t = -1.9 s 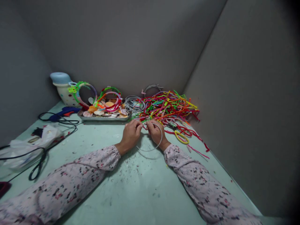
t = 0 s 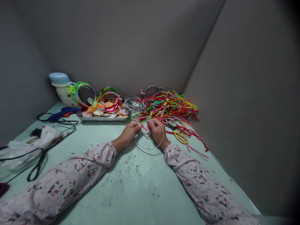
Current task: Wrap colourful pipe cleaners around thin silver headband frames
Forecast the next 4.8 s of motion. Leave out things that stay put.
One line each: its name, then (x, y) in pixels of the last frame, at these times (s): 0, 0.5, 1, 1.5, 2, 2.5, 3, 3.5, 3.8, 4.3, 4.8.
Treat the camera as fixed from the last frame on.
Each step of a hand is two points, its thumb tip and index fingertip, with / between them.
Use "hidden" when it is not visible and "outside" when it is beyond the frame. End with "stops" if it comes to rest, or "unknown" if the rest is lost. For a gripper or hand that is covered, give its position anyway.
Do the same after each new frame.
left hand: (143, 125)/(141, 130) (143, 125)/(141, 130) (142, 123)/(141, 130) (143, 123)/(141, 131) (142, 124)/(140, 130) (143, 124)/(141, 130) (142, 123)/(142, 129) (143, 124)/(143, 128) (143, 124)/(143, 128) (144, 125)/(144, 128) (141, 121)/(146, 126)

